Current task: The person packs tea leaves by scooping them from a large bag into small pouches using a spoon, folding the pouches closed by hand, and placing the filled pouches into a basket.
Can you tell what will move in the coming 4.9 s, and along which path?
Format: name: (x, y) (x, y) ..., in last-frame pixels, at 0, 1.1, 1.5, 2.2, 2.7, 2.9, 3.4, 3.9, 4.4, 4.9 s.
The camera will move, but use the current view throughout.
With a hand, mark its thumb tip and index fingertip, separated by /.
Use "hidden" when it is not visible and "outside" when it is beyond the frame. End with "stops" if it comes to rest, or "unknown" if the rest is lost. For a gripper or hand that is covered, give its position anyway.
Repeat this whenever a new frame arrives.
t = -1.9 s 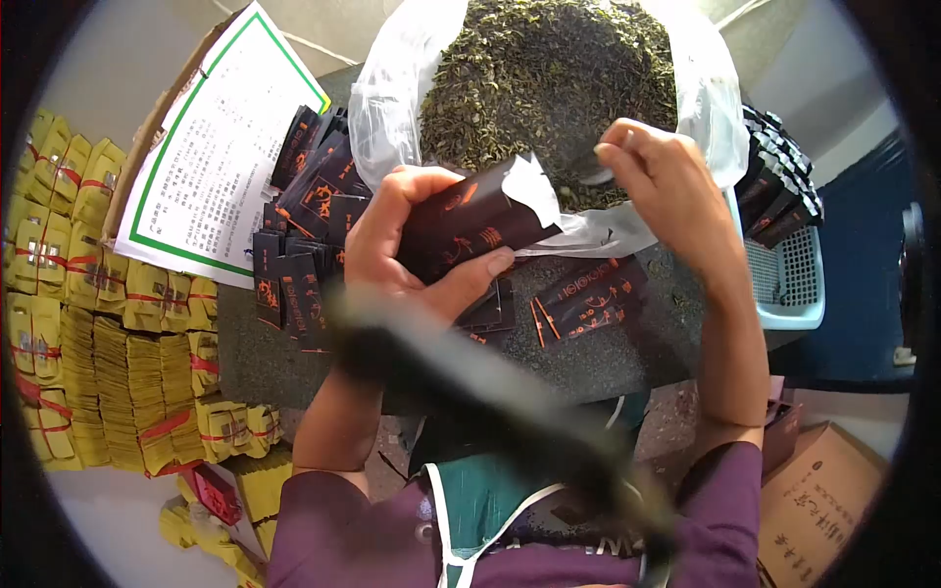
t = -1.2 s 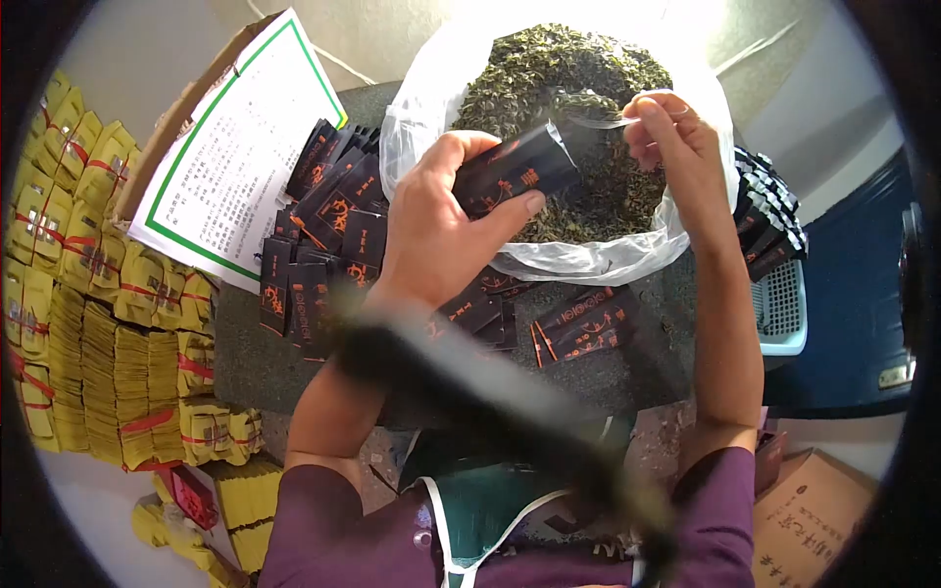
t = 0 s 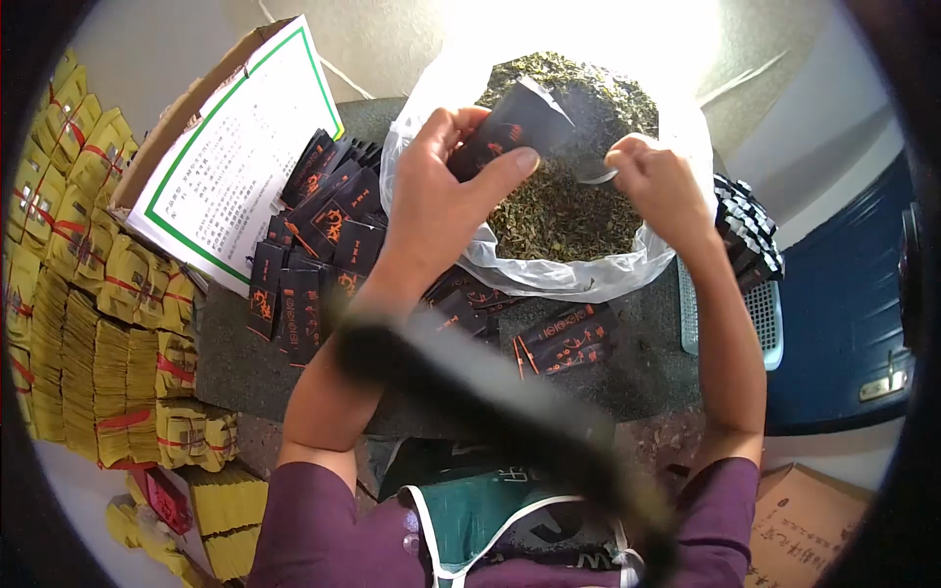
clear plastic spoon: (600, 175) (619, 150) (650, 105) (685, 280) (792, 331) (811, 342) (798, 342) (791, 330) (800, 344) (649, 395)
black tea pouch with orange print: (510, 135) (562, 164) (578, 146) (605, 291) (683, 357) (772, 316) (767, 296) (764, 281) (755, 277) (755, 277)
left hand: (534, 156)/(497, 127) (577, 194)/(540, 147) (594, 176)/(563, 139) (602, 276)/(627, 312) (653, 374)/(652, 379) (631, 388)/(639, 375) (625, 386)/(632, 371) (626, 384)/(631, 370) (624, 394)/(633, 375) (587, 383)/(598, 349)
right hand: (618, 154)/(618, 158) (632, 126)/(614, 142) (656, 104)/(643, 98) (691, 294)/(679, 284) (730, 361)/(736, 348) (794, 331)/(794, 325) (790, 298)/(785, 293) (783, 283)/(778, 276) (821, 297)/(811, 287) (693, 342)/(654, 357)

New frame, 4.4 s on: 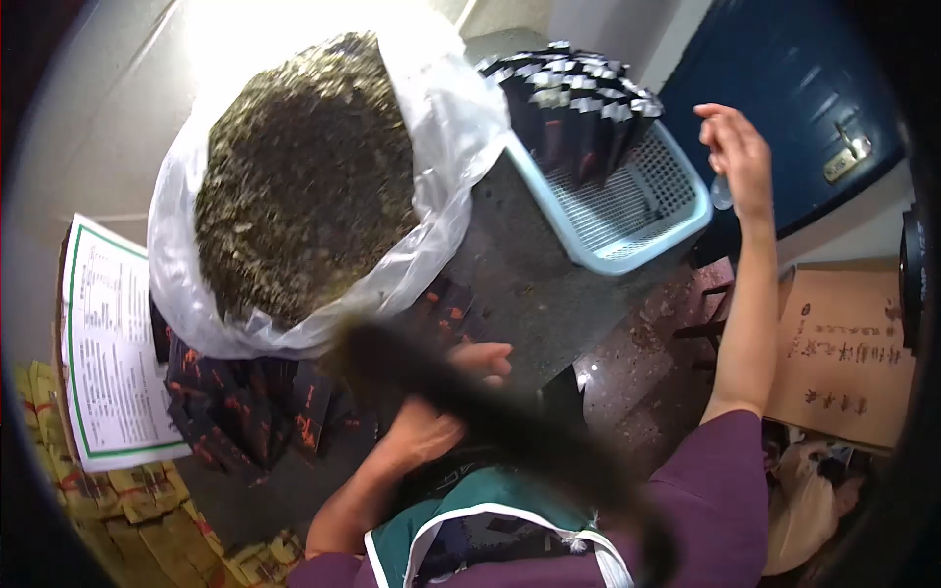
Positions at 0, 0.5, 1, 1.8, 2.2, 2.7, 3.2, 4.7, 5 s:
clear plastic spoon: (720, 185) (536, 361) (528, 349) (437, 372) (375, 379) (323, 364) (286, 344) (272, 159) (275, 176)
black tea pouch with orange print: (445, 313) (445, 313) (446, 319) (420, 387) (387, 386) (361, 373) (331, 356) (269, 248) (287, 223)
left hand: (497, 382)/(504, 349) (456, 386)/(441, 350) (440, 346)/(402, 298) (408, 424)/(354, 373) (377, 430)/(313, 396) (333, 418)/(283, 378) (315, 407)/(263, 364) (248, 289)/(215, 263) (263, 269)/(228, 240)
right hand: (717, 117)/(698, 111) (558, 273)/(519, 317) (554, 269)/(512, 304) (481, 348)/(464, 358) (376, 333)/(373, 374) (311, 348)/(338, 356) (275, 325)/(307, 344) (292, 105)/(295, 130) (277, 126)/(289, 151)

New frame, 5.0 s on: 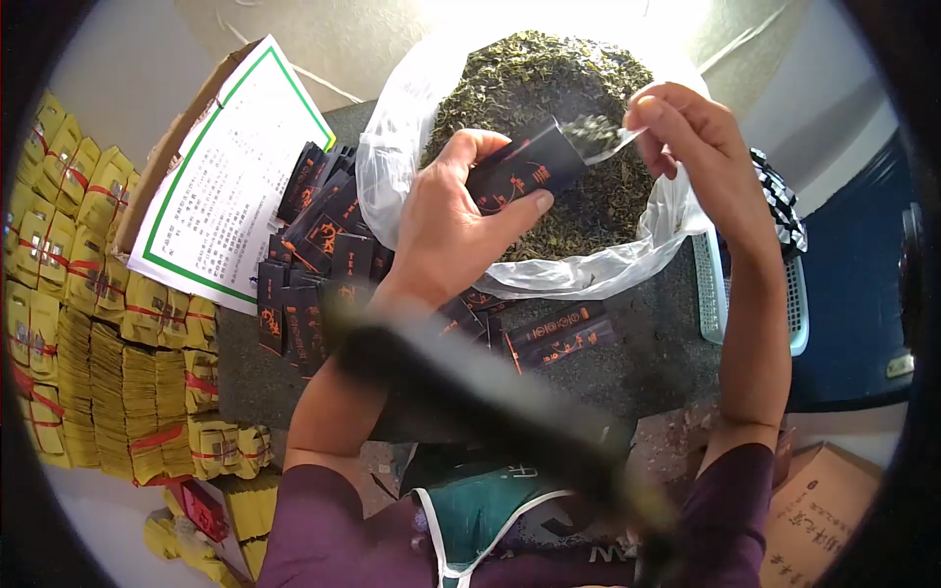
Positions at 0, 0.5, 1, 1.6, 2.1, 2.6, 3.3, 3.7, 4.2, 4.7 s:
clear plastic spoon: (615, 141) (614, 96) (559, 136) (585, 96) (596, 106) (623, 69) hidden hidden hidden hidden
black tea pouch with orange print: (525, 172) (533, 156) (485, 145) (508, 150) (550, 145) (543, 122) (626, 334) (767, 303) (745, 241) (745, 237)
left hand: (538, 199)/(505, 154) (550, 188)/(520, 145) (504, 171)/(465, 133) (526, 176)/(491, 141) (571, 176)/(540, 139) (534, 134)/(547, 133) (594, 340)/(626, 346) (647, 389)/(652, 373) (629, 402)/(638, 380) (624, 390)/(634, 374)
right hand: (649, 112)/(634, 133) (663, 105)/(649, 86) (571, 117)/(566, 126) (638, 56)/(622, 80) (603, 88)/(591, 98) (665, 62)/(649, 50) (682, 360)/(678, 341) (790, 318)/(794, 306) (763, 235)/(758, 229) (767, 236)/(763, 210)

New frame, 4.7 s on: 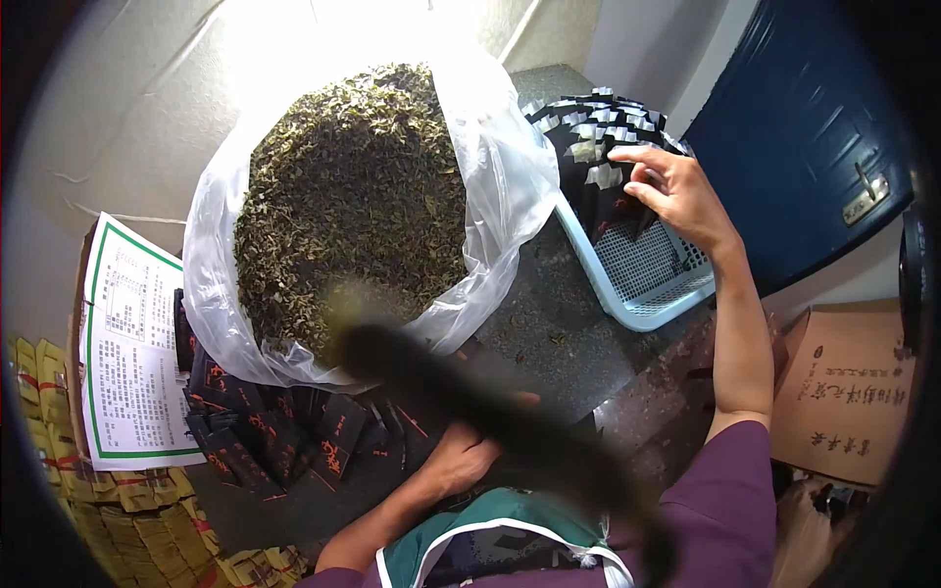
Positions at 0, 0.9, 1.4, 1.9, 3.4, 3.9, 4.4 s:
clear plastic spoon: hidden (589, 396) (602, 382) hidden (591, 396) (558, 393) (509, 394)
black tea pouch with orange print: (470, 360) (470, 360) (478, 364) (474, 362) (467, 427) (481, 413) (472, 415)
left hand: (519, 425)/(532, 399) (556, 463)/(514, 473) (480, 402)/(444, 349) (467, 388)/(455, 347) (488, 463)/(476, 469) (492, 443)/(482, 446) (473, 444)/(431, 382)
right hand: (631, 186)/(615, 160) (603, 308)/(582, 344) (605, 307)/(589, 334) unknown

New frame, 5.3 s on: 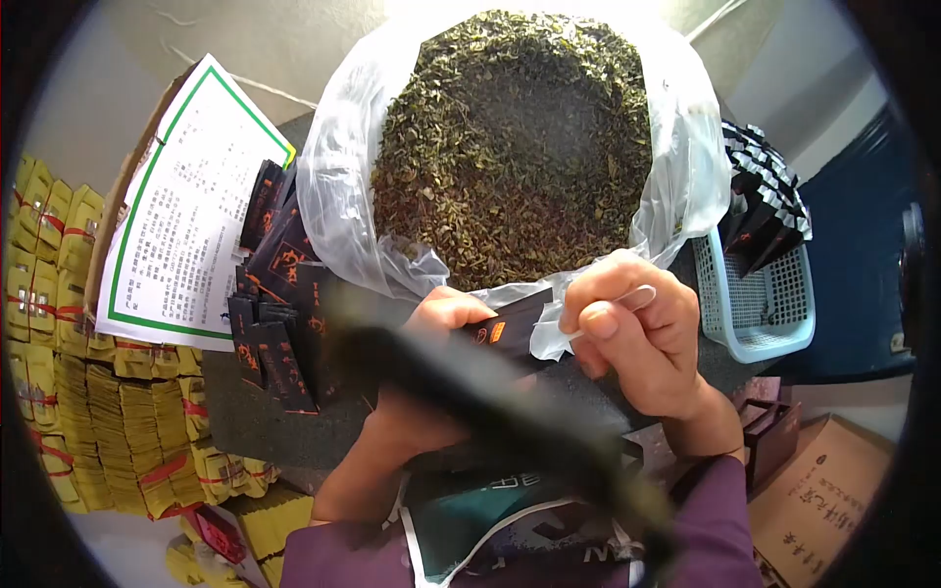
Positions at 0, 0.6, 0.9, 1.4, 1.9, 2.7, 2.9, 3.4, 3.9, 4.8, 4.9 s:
clear plastic spoon: (588, 323) (604, 283) (618, 260) (569, 298) (566, 290) (591, 249) (651, 143) (540, 149) (581, 104) (600, 134) (564, 178)
black tea pouch with orange print: (512, 332) (501, 309) (438, 338) (482, 347) (496, 340) (475, 352) (489, 313) (481, 255) (481, 197) (474, 199) (463, 197)
left hand: (523, 384)/(487, 316) (517, 359)/(484, 303) (499, 339)/(420, 294) (520, 380)/(436, 313) (524, 368)/(458, 315) (509, 369)/(449, 313) (508, 363)/(442, 300) (500, 293)/(450, 229) (501, 221)/(452, 173) (502, 218)/(441, 181) (493, 217)/(432, 179)
right hand: (586, 303)/(571, 321) (686, 220)/(649, 253) (691, 222)/(659, 236) (589, 276)/(594, 270) (580, 297)/(586, 285) (620, 254)/(618, 250) (675, 163)/(672, 152) (559, 110)/(543, 130) (633, 64)/(605, 89) (632, 97)/(623, 117) (572, 126)/(585, 149)

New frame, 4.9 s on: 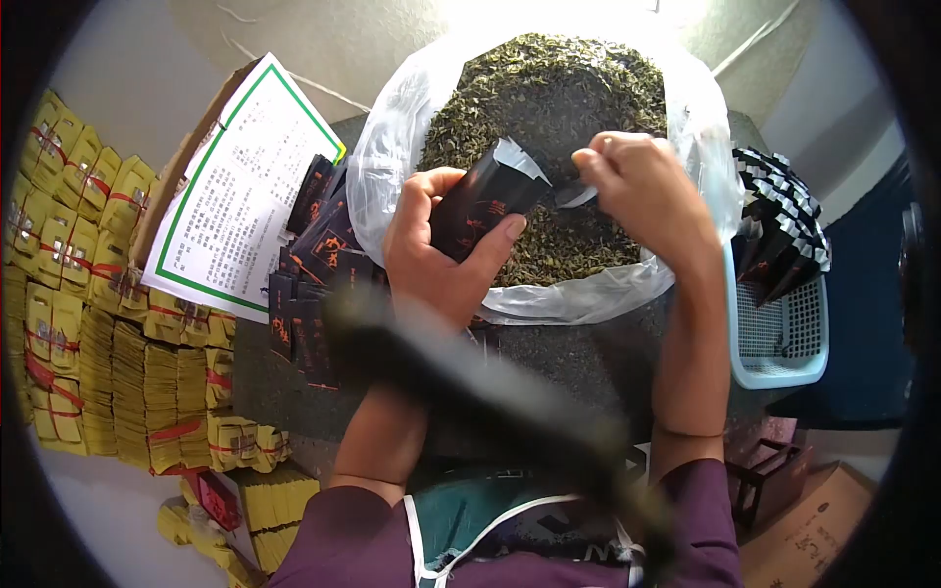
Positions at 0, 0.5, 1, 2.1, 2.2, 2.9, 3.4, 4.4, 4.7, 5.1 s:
clear plastic spoon: (579, 193) (554, 137) (587, 158) (612, 121) (622, 141) (577, 143) (611, 157) (649, 106) (670, 125) (639, 177)
black tea pouch with orange print: (487, 201) (466, 211) (497, 203) (505, 198) (502, 204) (495, 204) (517, 208) (523, 156) (542, 207) (539, 239)
left hand: (511, 221)/(462, 184) (486, 227)/(441, 193) (519, 221)/(471, 180) (532, 221)/(487, 177) (531, 223)/(480, 173) (514, 227)/(471, 178) (530, 232)/(495, 184) (553, 198)/(521, 154) (571, 243)/(513, 165) (569, 278)/(504, 189)
right hand: (587, 146)/(601, 168) (589, 111)/(574, 128) (624, 121)/(608, 149) (679, 112)/(633, 117) (656, 115)/(640, 129) (607, 107)/(592, 131) (647, 109)/(631, 148) (684, 104)/(665, 84) (709, 108)/(690, 111) (688, 150)/(654, 159)

